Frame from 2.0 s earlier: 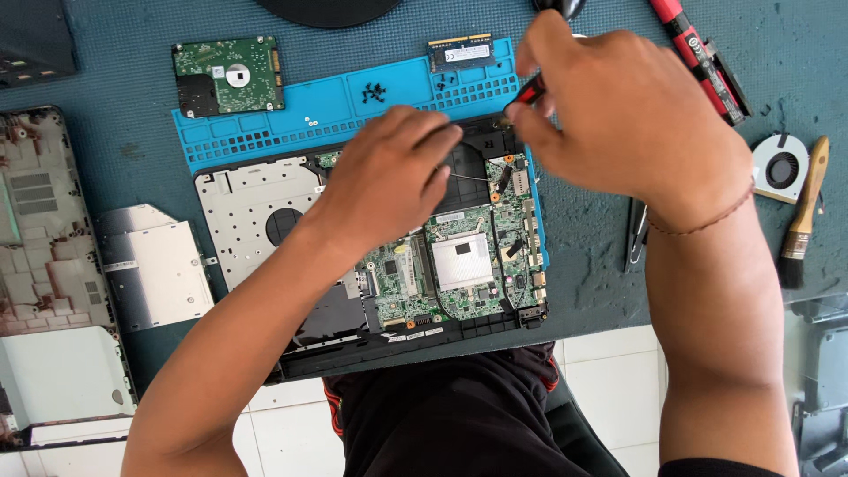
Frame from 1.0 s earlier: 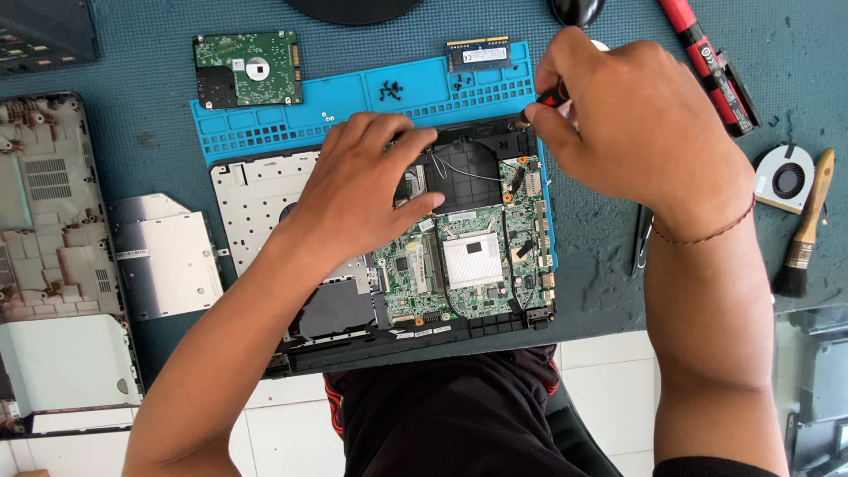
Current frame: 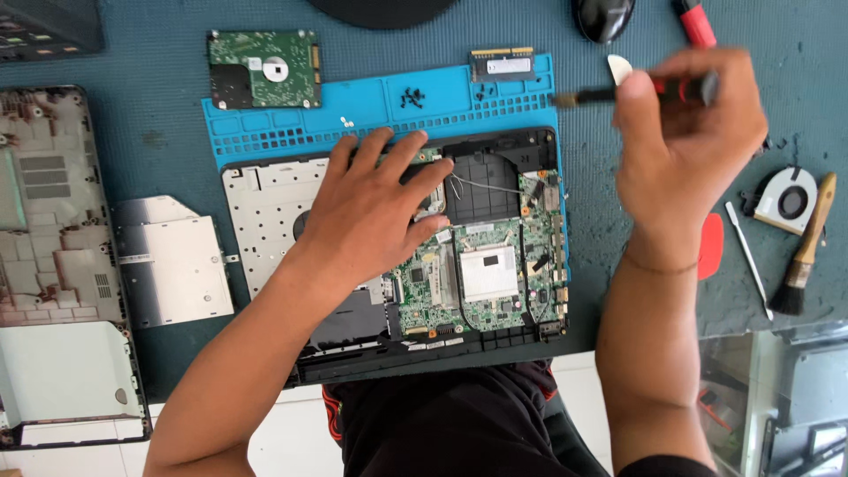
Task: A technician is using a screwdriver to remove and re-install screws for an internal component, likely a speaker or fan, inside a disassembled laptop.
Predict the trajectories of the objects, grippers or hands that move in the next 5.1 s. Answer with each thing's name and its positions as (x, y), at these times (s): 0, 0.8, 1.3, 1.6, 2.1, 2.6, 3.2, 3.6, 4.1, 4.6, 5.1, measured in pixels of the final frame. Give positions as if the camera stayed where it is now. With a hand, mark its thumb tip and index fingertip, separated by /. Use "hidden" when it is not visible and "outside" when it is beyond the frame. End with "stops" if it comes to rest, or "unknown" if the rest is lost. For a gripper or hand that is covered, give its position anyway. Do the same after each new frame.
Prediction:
black and red screwdriver: (636, 93) (525, 154) (518, 162) (509, 187) (509, 200) (507, 201) (503, 200) (507, 195) (502, 195) (495, 207) (489, 235)
tiny silver screw: (343, 119) hidden hidden hidden (410, 191) (408, 182) (402, 177) (407, 184) (404, 181) (394, 203) (385, 217)
left hand: (440, 221)/(447, 162) (334, 113)/(335, 118) (307, 118)/(326, 119) (377, 185)/(384, 188) (395, 188)/(405, 186) (394, 181)/(401, 182) (389, 176)/(396, 177) (393, 184)/(400, 182) (389, 184)/(396, 179) (378, 204)/(390, 200) (369, 219)/(382, 215)
right hand: (638, 64)/(658, 78) (535, 154)/(550, 142) (528, 161)/(544, 149) (515, 201)/(535, 180) (529, 217)/(554, 193) (520, 215)/(548, 199) (510, 217)/(543, 199) (522, 208)/(548, 188) (518, 207)/(539, 191) (513, 219)/(533, 199) (499, 253)/(524, 232)

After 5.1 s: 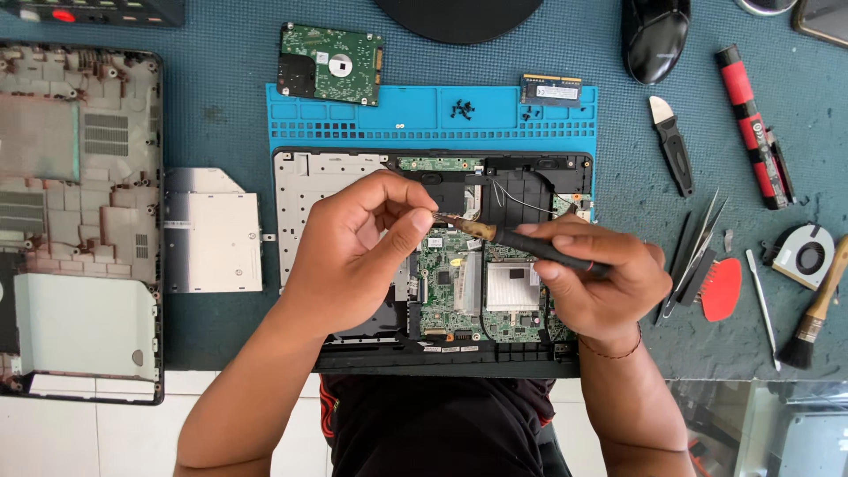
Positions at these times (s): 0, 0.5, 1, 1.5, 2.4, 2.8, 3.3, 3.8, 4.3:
black and red screwdriver: (530, 245) (529, 240) (524, 243) (587, 179) (532, 157) (510, 156) (519, 156) stops
left hand: (424, 214)/(434, 212) (423, 214)/(433, 212) (424, 208)/(433, 206) (468, 219)/(466, 163) (481, 229)/(469, 177) (476, 233)/(464, 183) (438, 254)/(430, 215) (438, 273)/(445, 211) (442, 264)/(444, 197)
right hand: (538, 264)/(565, 247) (541, 256)/(564, 236) (530, 266)/(552, 246) (594, 189)/(670, 165) (529, 159)/(559, 122) (496, 163)/(514, 117) (532, 159)/(538, 121) (537, 157)/(536, 124) (524, 165)/(540, 124)

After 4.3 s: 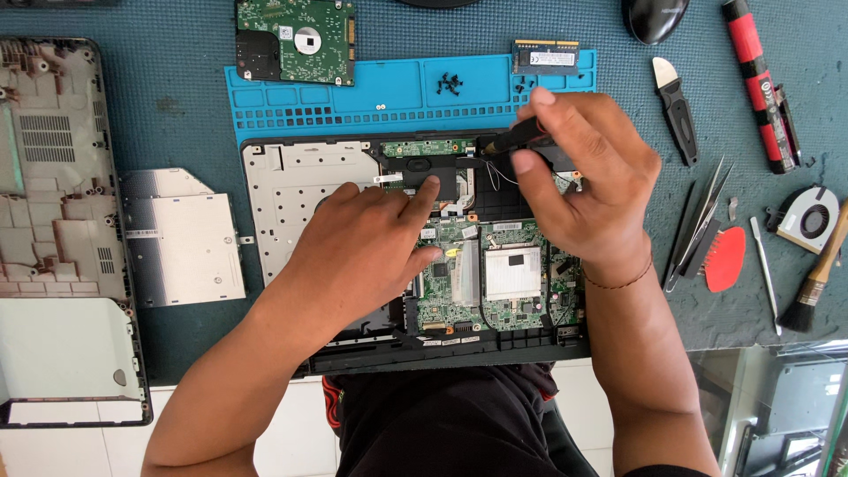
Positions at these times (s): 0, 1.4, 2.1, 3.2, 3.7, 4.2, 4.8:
right hand: (521, 146)/(539, 99) (525, 143)/(521, 116) (518, 144)/(519, 121) (509, 142)/(522, 117) stops

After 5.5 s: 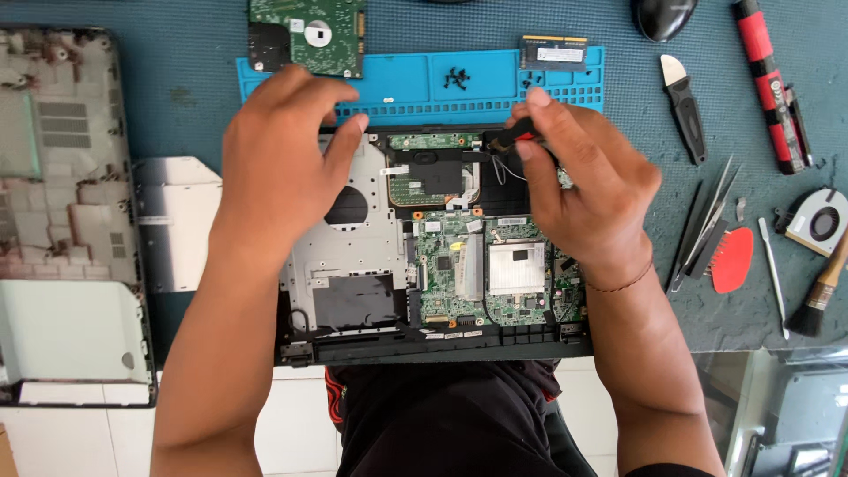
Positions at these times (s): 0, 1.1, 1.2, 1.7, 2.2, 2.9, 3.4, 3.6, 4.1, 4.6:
black and red screwdriver: (517, 134) (547, 150) (546, 152) (561, 193) (558, 208) (557, 202) (555, 200) (555, 196) (557, 183) (553, 166)
tiny silver screw: (386, 99) hidden hidden (440, 193) (431, 176) (433, 177) (431, 182) stops
left hand: (358, 120)/(354, 98) (350, 103)/(357, 104) (380, 96)/(372, 106) (432, 192)/(428, 195) (428, 169)/(427, 177) (428, 167)/(430, 173) (426, 174)/(428, 180) (425, 177)/(428, 180) (435, 182)/(433, 182) (438, 187)/(436, 184)
right hand: (527, 135)/(538, 100) (549, 155)/(596, 123) (551, 161)/(603, 129) (598, 210)/(669, 194) (596, 237)/(663, 235) (592, 223)/(656, 223) (596, 224)/(652, 212) (603, 219)/(651, 198) (598, 187)/(636, 179) (575, 164)/(620, 120)

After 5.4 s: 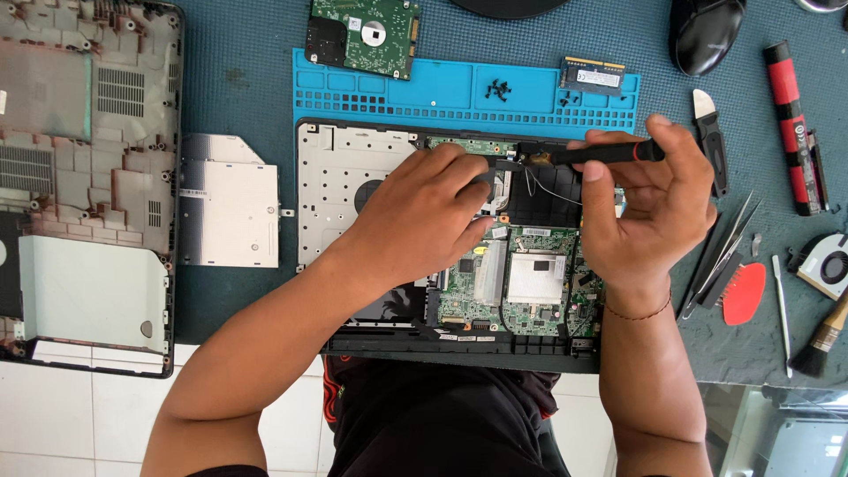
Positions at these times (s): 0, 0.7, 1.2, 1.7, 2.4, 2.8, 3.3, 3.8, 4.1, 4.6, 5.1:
black and red screwdriver: (591, 155) (565, 164) (551, 159) (557, 156) (549, 159) stops
right hand: (597, 155)/(655, 125) (575, 172)/(607, 133) (558, 162)/(584, 128) (566, 159)/(588, 130) (550, 160)/(577, 140) (562, 164)/(575, 141) (572, 163)/(582, 137) (548, 166)/(578, 137) (556, 159)/(575, 141) stops

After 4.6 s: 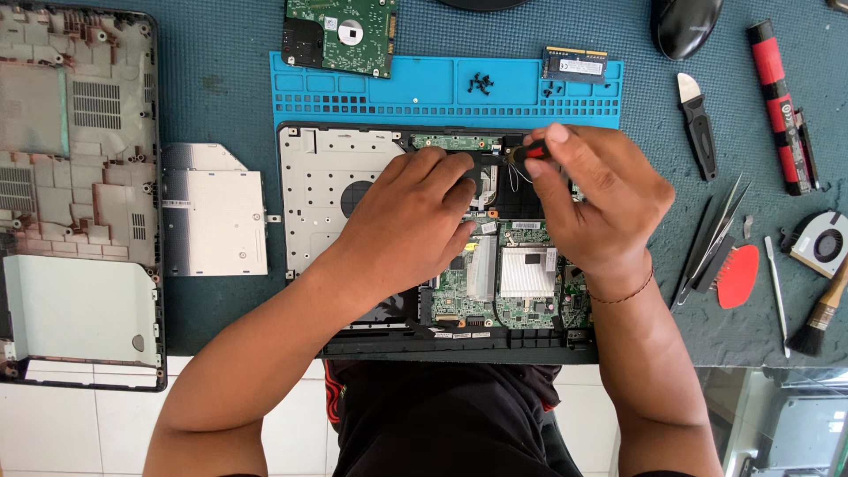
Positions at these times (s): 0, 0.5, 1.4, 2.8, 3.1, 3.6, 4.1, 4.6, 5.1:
black and red screwdriver: (531, 152) (532, 151) (531, 159) (597, 173) (594, 174) (586, 177) (575, 167) (567, 170) (579, 162)
tiny silver screw: (415, 99) (415, 99) hidden (477, 177) (475, 175) (472, 170) (470, 165) (468, 162) hidden
left hand: (471, 225)/(463, 186) (471, 226)/(463, 186) (408, 100)/(405, 96) (465, 170)/(465, 187) (464, 172)/(464, 183) (461, 165)/(461, 175) (459, 160)/(456, 170) (458, 157)/(452, 170) (431, 159)/(425, 166)
right hand: (535, 152)/(552, 133) (539, 154)/(550, 132) (540, 162)/(556, 142) (621, 189)/(704, 160) (620, 187)/(701, 161) (604, 182)/(682, 168) (602, 166)/(645, 158) (600, 167)/(635, 162) (615, 162)/(655, 157)

